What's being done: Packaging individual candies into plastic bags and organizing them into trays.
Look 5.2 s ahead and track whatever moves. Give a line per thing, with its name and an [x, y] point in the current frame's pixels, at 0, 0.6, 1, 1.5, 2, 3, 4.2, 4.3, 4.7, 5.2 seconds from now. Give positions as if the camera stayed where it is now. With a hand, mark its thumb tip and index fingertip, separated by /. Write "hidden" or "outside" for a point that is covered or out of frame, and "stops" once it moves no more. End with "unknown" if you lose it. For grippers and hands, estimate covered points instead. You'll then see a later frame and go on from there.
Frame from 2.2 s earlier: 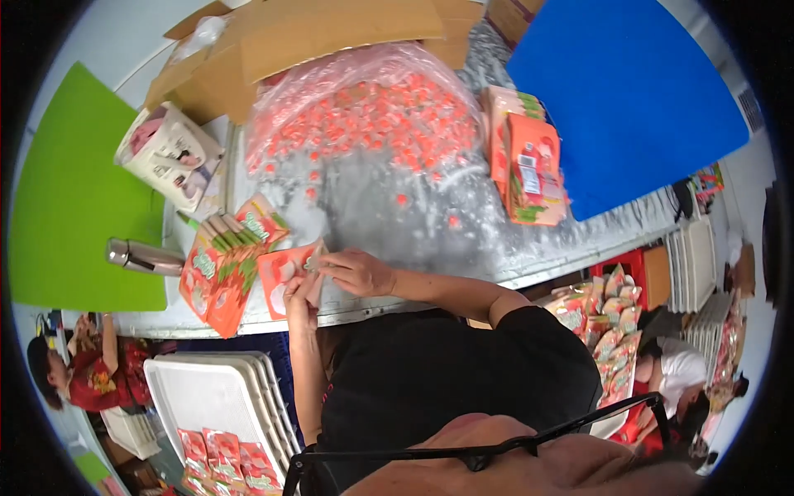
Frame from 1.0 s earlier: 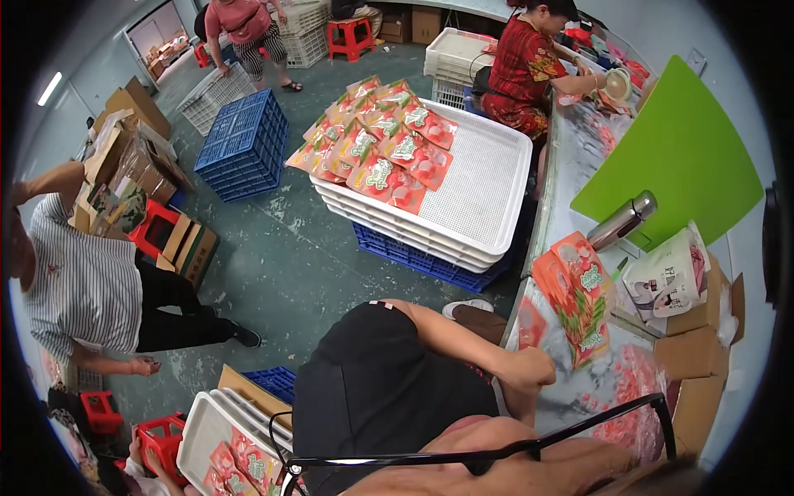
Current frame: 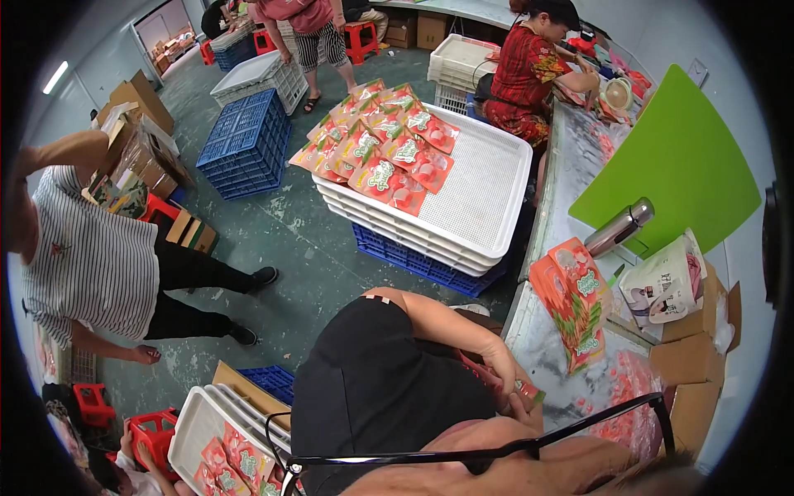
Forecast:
orange candy pouch: [499, 382] [495, 384] [503, 361] [505, 367] [508, 366] [507, 361] [527, 362] [527, 361] [530, 363] [546, 371]
handful of wrapped red candies: hidden hidden hidden hidden [542, 425] [535, 412] [535, 402] [549, 407] [548, 393] hidden
left hand: [499, 402]/[518, 408] [497, 404]/[513, 408] [498, 367]/[522, 358] [500, 376]/[521, 366] [502, 369]/[527, 363] [500, 365]/[525, 357] [512, 374]/[548, 362] [513, 375]/[550, 363] [510, 388]/[553, 375] [525, 384]/[561, 361]
right hand: [513, 394]/[515, 387] [509, 396]/[511, 390] [537, 423]/[563, 433] [554, 423]/[572, 427] [534, 453]/[550, 455] [540, 419]/[552, 411] [537, 389]/[541, 393] [550, 391]/[548, 396] [566, 384]/[557, 386] [572, 396]/[572, 383]

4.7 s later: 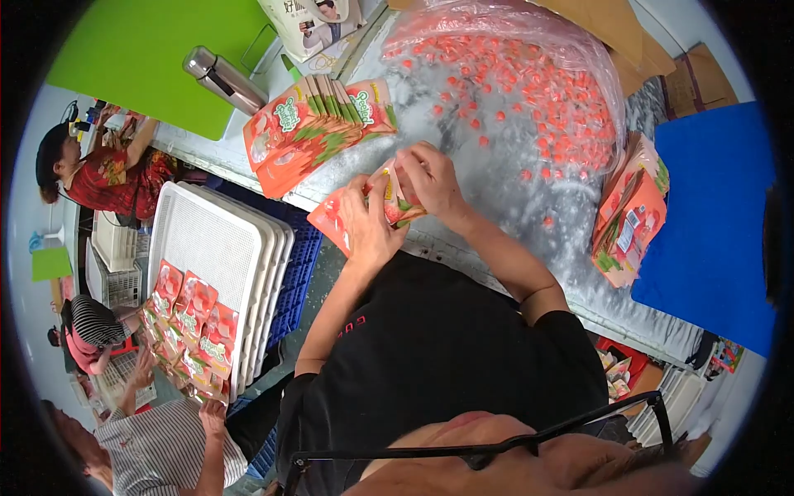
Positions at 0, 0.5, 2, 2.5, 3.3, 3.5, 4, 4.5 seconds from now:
orange candy pouch: [367, 206] [378, 188] [351, 201] [349, 203] [367, 192] [372, 193] [396, 190] [404, 185]
handful of wrapped red candies: hidden hidden [440, 151] [446, 163] [433, 186] [437, 188] [438, 147] hidden
left hand: [404, 219]/[384, 174] [398, 204]/[367, 166] [375, 208]/[331, 180] [370, 207]/[327, 182] [378, 207]/[350, 171] [389, 207]/[357, 169] [421, 209]/[394, 164] [414, 204]/[387, 163]
right hand: [398, 156]/[403, 162] [413, 151]/[397, 148] [447, 147]/[442, 129] [449, 173]/[446, 152] [425, 190]/[430, 183] [428, 184]/[434, 180] [452, 126]/[440, 123] [435, 161]/[431, 151]

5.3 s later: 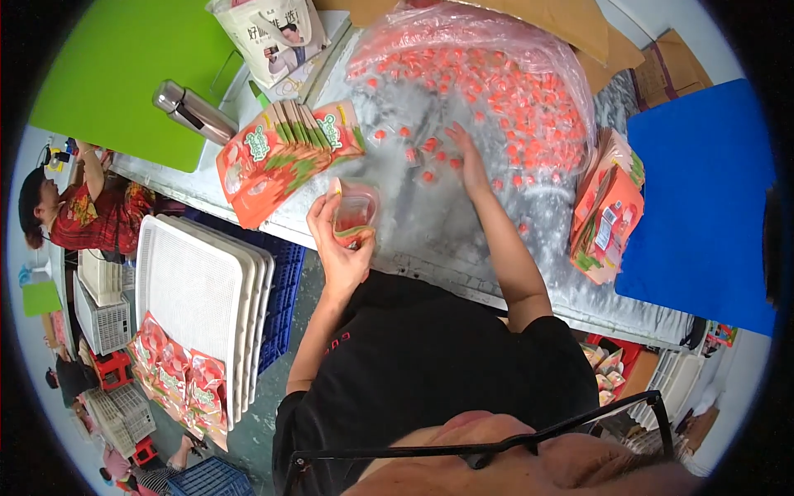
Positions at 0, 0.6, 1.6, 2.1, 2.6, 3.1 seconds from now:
orange candy pouch: [354, 217] [346, 221] [336, 218] [333, 221] [334, 223] [343, 223]
handful of wrapped red candies: [433, 156] [425, 155] [434, 173] [427, 165] [424, 169] [405, 176]
left hand: [365, 232]/[337, 197] [354, 233]/[331, 200] [356, 228]/[320, 198] [351, 232]/[315, 204] [353, 234]/[317, 204] [357, 236]/[324, 204]
right hand: [456, 136]/[448, 124] [424, 155]/[424, 142] [544, 191]/[553, 179] [426, 164]/[425, 144] [428, 125]/[409, 132] [402, 196]/[393, 169]

